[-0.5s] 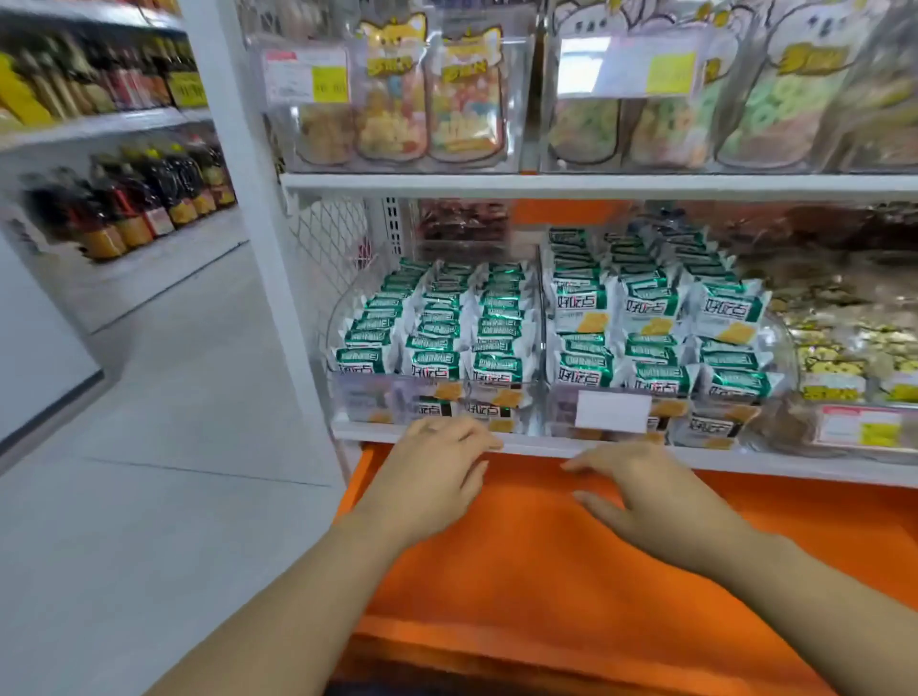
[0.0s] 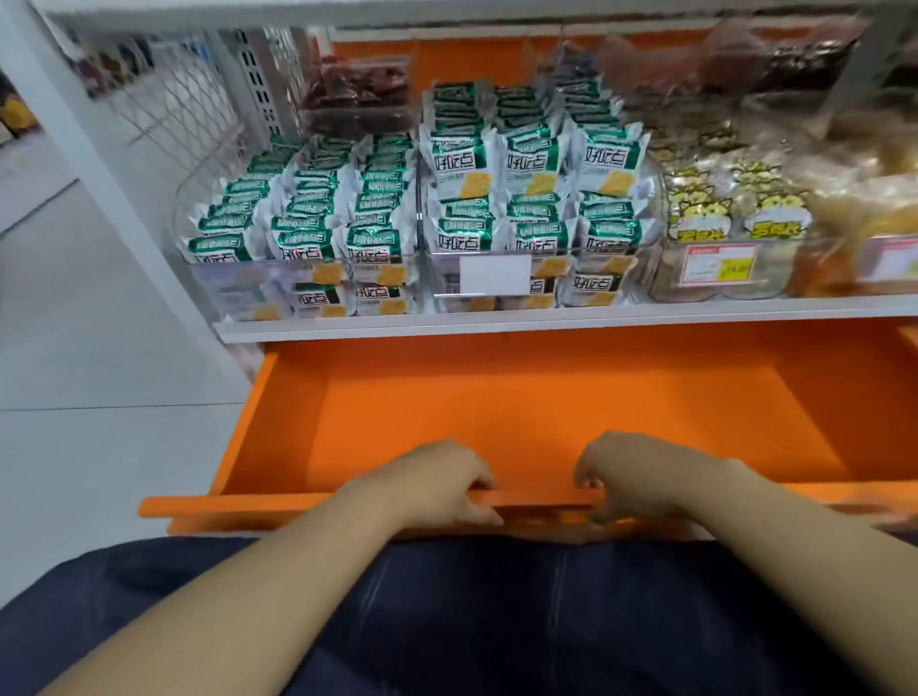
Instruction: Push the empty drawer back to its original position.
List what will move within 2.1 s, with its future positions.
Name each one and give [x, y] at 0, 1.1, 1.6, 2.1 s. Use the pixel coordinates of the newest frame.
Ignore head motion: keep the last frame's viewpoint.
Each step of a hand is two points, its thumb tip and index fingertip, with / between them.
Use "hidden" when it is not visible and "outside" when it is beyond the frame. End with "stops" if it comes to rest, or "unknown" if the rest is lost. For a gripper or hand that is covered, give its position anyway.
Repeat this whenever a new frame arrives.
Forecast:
orange drawer: [545, 431] [584, 407] [582, 394] [583, 375]
left hand: [504, 516]/[483, 503] [481, 384]/[438, 397] unknown
right hand: [584, 509]/[571, 478] [697, 366]/[695, 369] [689, 346]/[689, 343] [664, 340]/[700, 328]

